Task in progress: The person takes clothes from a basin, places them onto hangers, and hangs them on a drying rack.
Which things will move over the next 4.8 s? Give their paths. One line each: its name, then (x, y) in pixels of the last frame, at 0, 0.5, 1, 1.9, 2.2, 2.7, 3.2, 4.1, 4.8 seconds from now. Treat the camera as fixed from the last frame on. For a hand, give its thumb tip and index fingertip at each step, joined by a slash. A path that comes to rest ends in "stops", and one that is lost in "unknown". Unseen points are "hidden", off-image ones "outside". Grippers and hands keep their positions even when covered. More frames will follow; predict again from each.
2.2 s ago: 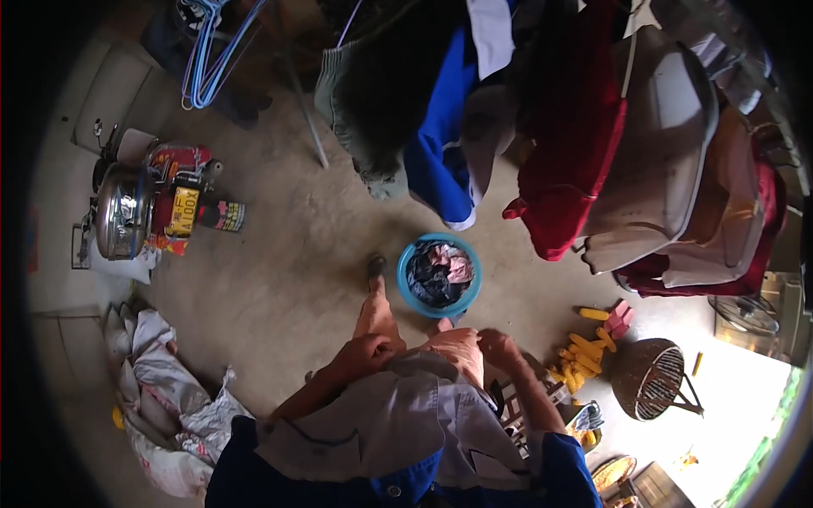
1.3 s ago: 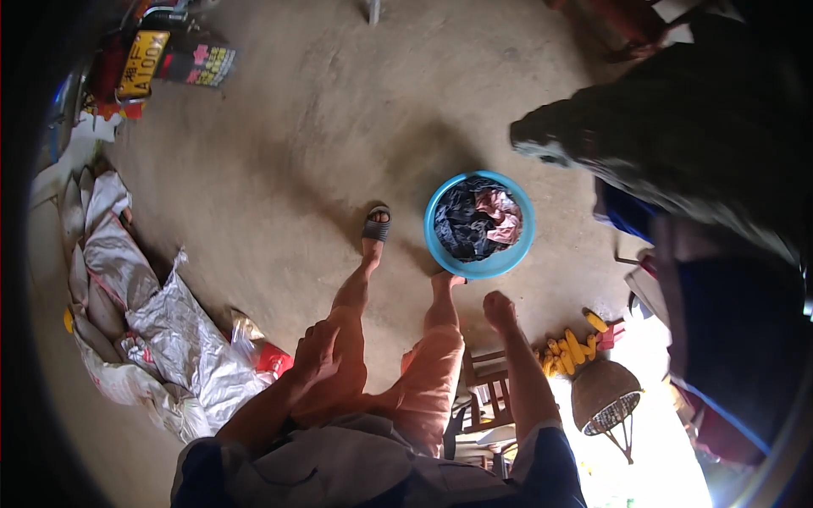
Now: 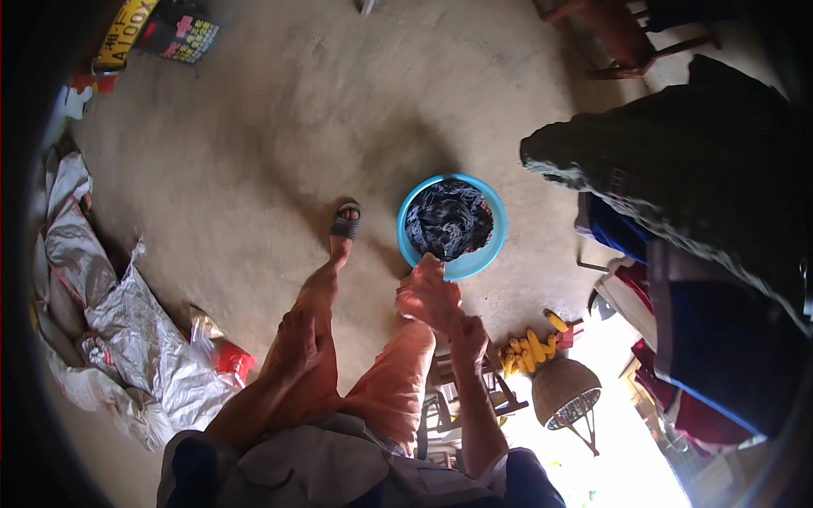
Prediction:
small pink garment: (428, 295) (363, 349) (377, 327) (437, 262) (445, 234) (457, 221) stops
left hand: (315, 336)/(310, 312) (373, 344)/(391, 327) (352, 355)/(363, 336) (435, 331)/(435, 322) (432, 305)/(448, 266) (306, 318)/(315, 292) (330, 321)/(338, 283) (341, 309)/(346, 265) (334, 306)/(345, 265)
right hand: (455, 316)/(459, 331) (382, 469)/(394, 477) (421, 420)/(423, 425) (400, 412)/(406, 408) (380, 397)/(386, 392) (425, 311)/(427, 313) (467, 240)/(471, 235) (458, 235)/(462, 234) (465, 234)/(470, 236)

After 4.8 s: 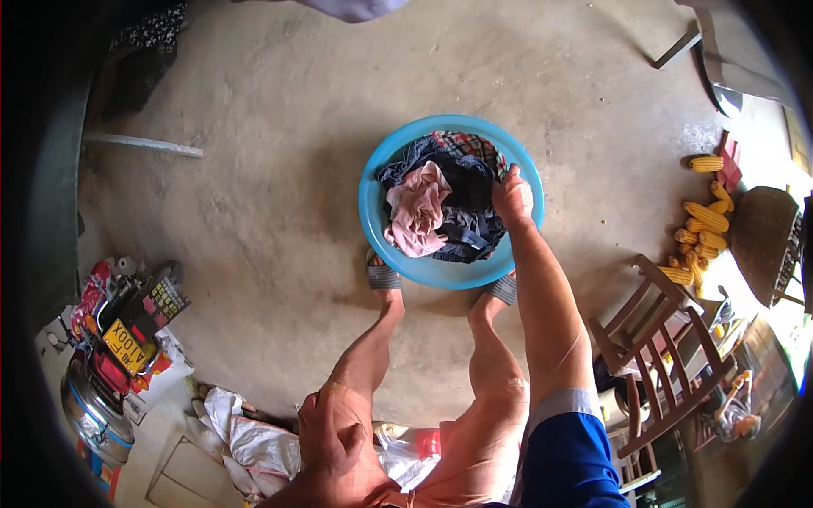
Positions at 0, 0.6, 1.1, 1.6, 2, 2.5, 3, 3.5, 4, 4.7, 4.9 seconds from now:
red and white plaid garment: (470, 146) (466, 222) (494, 237) (475, 247) (476, 280) (442, 349) (495, 249) (356, 324) (295, 443) hidden hidden
dark floral garment: hidden (504, 218) (541, 211) (516, 219) (517, 238) (469, 241) (432, 275) (478, 273) (559, 442) (502, 348) (502, 348)
black garment: (469, 184) (415, 224) (390, 204) (389, 195) (389, 202) (386, 190) hidden hidden hidden hidden hidden
navy dotted garment: (406, 160) (451, 277) (436, 296) (432, 268) (426, 295) (425, 235) (424, 173) stops
left hand: (358, 431)/(327, 392) (359, 428)/(334, 393) (358, 415)/(336, 386) (409, 266)/(384, 255) (414, 246)/(414, 252) (412, 269)/(430, 257) (400, 292)/(405, 277) (326, 314)/(341, 308) (226, 377)/(246, 347) outside/(177, 489) unknown
right hand: (497, 180)/(508, 174) (461, 260)/(475, 258) (505, 253)/(509, 245) (498, 283)/(509, 281) (484, 323)/(499, 316) (427, 362)/(443, 357) (418, 371)/(419, 347) (502, 300)/(510, 300) (503, 461)/(524, 463) (455, 376)/(464, 352) (422, 405)/(434, 364)

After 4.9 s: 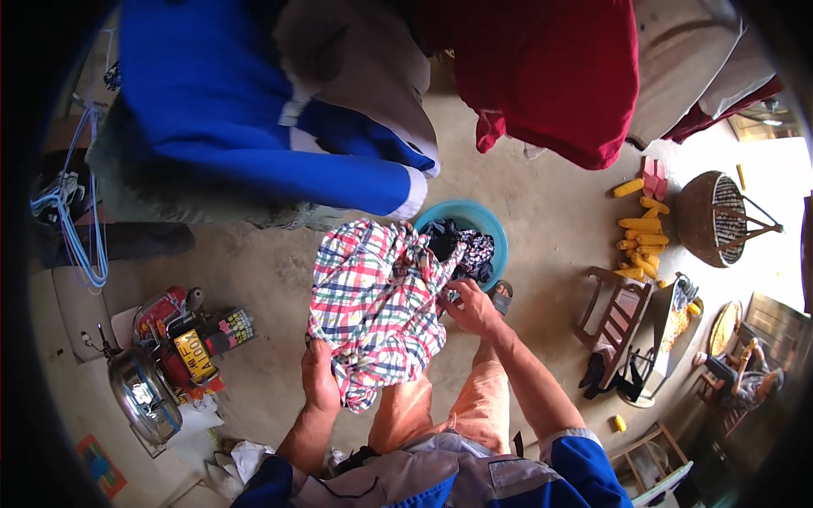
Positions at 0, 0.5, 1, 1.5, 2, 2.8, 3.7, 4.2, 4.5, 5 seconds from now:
red and white plaid garment: (376, 305) (426, 362) (480, 389) (458, 411) (474, 449) (501, 506) outside (471, 474) (461, 439) (419, 472)
left hand: (316, 343)/(333, 324) (351, 394)/(368, 393) (360, 382)/(365, 356) (353, 373)/(355, 352) (365, 404)/(372, 395) (467, 485)/(480, 474) outside/(464, 503) (351, 440)/(348, 439) (361, 425)/(360, 415) (274, 414)/(269, 409)
right hand: (445, 305)/(448, 285) (489, 319)/(481, 292) (590, 467)/(615, 461) (594, 436)/(613, 418) (616, 500)/(629, 482) outside/(572, 489) outside (606, 469)/(610, 460) (600, 430)/(602, 420) (590, 454)/(576, 455)

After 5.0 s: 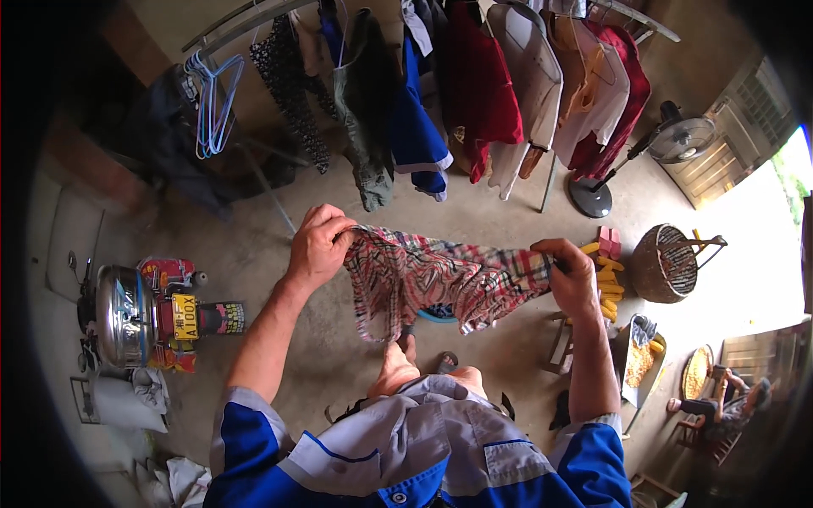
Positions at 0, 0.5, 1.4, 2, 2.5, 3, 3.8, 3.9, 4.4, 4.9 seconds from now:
red and white plaid garment: (438, 277) (401, 282) (396, 338) (398, 329) (367, 322) (348, 321) (328, 327) (318, 332) (229, 341) (229, 328)
left hand: (351, 229)/(351, 223) (327, 214)/(337, 211) (394, 335)/(414, 325) (392, 347)/(403, 327) (311, 318)/(322, 316) (302, 314)/(305, 323) (283, 333)/(291, 307) (274, 337)/(281, 307) (228, 350)/(235, 329) (212, 345)/(209, 329)
right hand: (548, 269)/(535, 252) (429, 392)/(413, 372) (429, 349)/(421, 313) (405, 352)/(409, 342) (434, 331)/(428, 344) (432, 324)/(434, 302) (394, 314)/(387, 289) (381, 307)/(377, 286) (304, 285)/(303, 276) (235, 135)/(239, 133)

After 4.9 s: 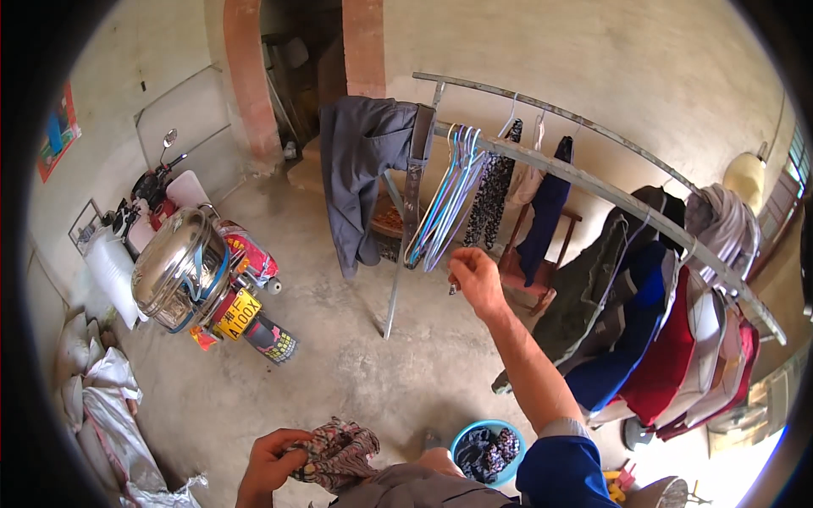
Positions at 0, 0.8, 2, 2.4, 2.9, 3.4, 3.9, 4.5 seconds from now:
red and white plaid garment: (335, 455) (356, 418) (309, 402) (307, 393) (319, 384) (362, 395) (414, 419) (469, 476)
cream wire hanger: hidden (471, 182) (467, 162) (465, 157) (431, 371) (462, 432) (462, 465) (507, 501)
left hand: (303, 455)/(307, 437) (308, 425)/(311, 407) (279, 401)/(284, 386) (278, 395)/(284, 379) (306, 387)/(315, 370) (348, 394)/(358, 380) (395, 411)/(410, 388) (442, 484)/(462, 463)
right hand: (452, 262)/(453, 258) (467, 213)/(465, 213) (446, 195)/(452, 191) (441, 195)/(452, 180) (435, 386)/(452, 364) (472, 427)/(472, 419) (481, 491)/(480, 485) (503, 477)/(496, 477)

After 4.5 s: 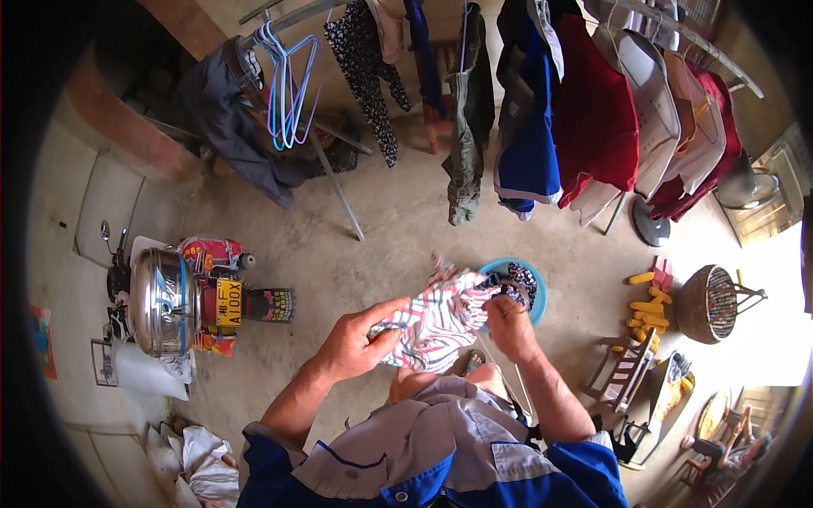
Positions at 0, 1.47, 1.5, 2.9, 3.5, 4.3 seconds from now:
red and white plaid garment: (436, 317) (400, 273) (401, 274) (396, 313) (380, 319) (389, 322)
cream wire hanger: (502, 333) (409, 259) (410, 261) (383, 296) (372, 308) (335, 309)
left hand: (396, 335)/(403, 302) (405, 377)/(400, 349) (402, 378)/(396, 350) (341, 342)/(337, 333) (329, 356)/(322, 343) (300, 344)/(292, 341)
right hand: (487, 306)/(482, 310) (401, 243)/(407, 243) (398, 249)/(402, 250) (465, 306)/(469, 289) (425, 335)/(424, 318) (505, 282)/(502, 270)

